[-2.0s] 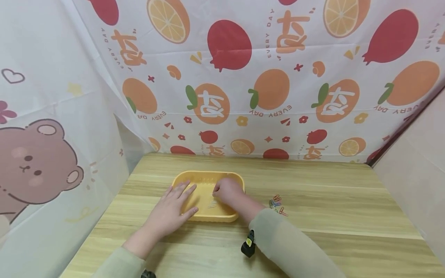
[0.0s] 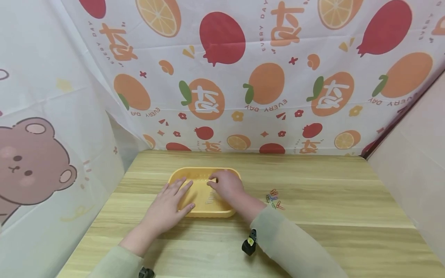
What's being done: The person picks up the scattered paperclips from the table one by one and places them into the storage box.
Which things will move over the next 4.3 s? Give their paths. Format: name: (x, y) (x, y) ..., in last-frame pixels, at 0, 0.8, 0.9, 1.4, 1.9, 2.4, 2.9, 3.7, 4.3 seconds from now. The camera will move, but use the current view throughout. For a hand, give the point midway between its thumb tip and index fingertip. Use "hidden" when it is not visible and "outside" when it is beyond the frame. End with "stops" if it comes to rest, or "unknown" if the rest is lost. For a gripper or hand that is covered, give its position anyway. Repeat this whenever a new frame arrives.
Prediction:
right hand: (196, 183) (218, 179) (223, 180) (246, 186) (264, 192) (268, 199) (266, 205) stops

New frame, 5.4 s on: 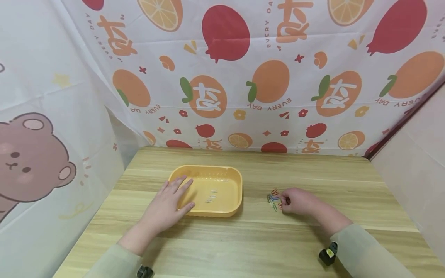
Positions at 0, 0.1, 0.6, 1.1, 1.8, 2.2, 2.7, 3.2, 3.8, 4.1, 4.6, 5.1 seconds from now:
dark red paperclip: (281, 205) (281, 205) (281, 205) (282, 207) (281, 206) (281, 202) (278, 198) (272, 193) (254, 183) (240, 181) (218, 180) (211, 182)
right hand: (274, 208) (274, 208) (274, 209) (272, 211) (272, 209) (272, 206) (269, 201) (262, 196) (243, 185) (229, 182) (207, 182) (200, 185)

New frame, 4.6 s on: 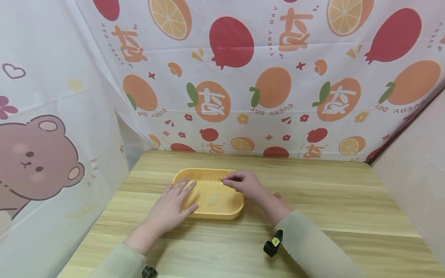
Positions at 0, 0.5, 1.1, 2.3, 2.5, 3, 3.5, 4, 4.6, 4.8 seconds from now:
dark red paperclip: (222, 181) (215, 183) (207, 196) (203, 205) stops
right hand: (211, 183) (204, 186) (197, 198) (194, 204) (194, 202) (196, 193) (208, 184) (230, 184) (259, 199) (264, 203)

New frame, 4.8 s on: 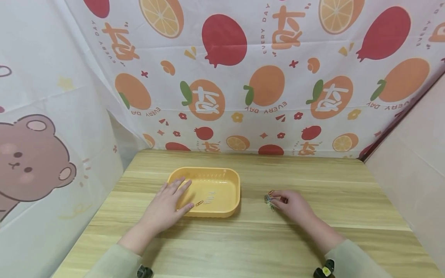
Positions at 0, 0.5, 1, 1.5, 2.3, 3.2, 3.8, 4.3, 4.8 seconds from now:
right hand: (259, 201) (265, 207) (268, 212) (268, 213) (270, 216) (270, 216) (269, 213) (269, 209) (266, 204)

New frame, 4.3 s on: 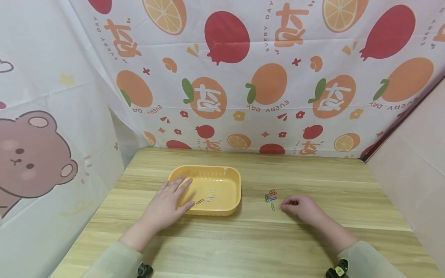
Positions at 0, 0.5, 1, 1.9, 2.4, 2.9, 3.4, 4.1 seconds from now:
orange-pink paperclip: (280, 208) (277, 202) (270, 196) (241, 182) (225, 181) (215, 184) (205, 194) (203, 197)
right hand: (270, 208) (267, 203) (261, 196) (230, 183) (215, 182) (205, 187) (197, 196) (194, 197)

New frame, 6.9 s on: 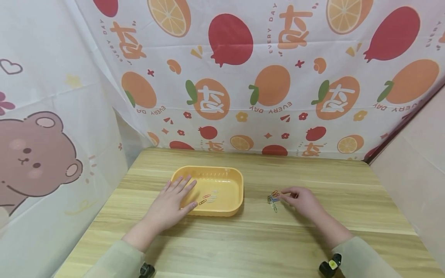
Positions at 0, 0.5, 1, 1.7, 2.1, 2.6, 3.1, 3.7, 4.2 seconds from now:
red paperclip: (275, 192) (275, 192) (275, 192) (274, 191) (274, 192) (274, 191) (274, 191) (273, 188) (265, 181)
right hand: (269, 196) (268, 193) (263, 192) (264, 193) (264, 193) (265, 194) (266, 193) (264, 190) (255, 183)

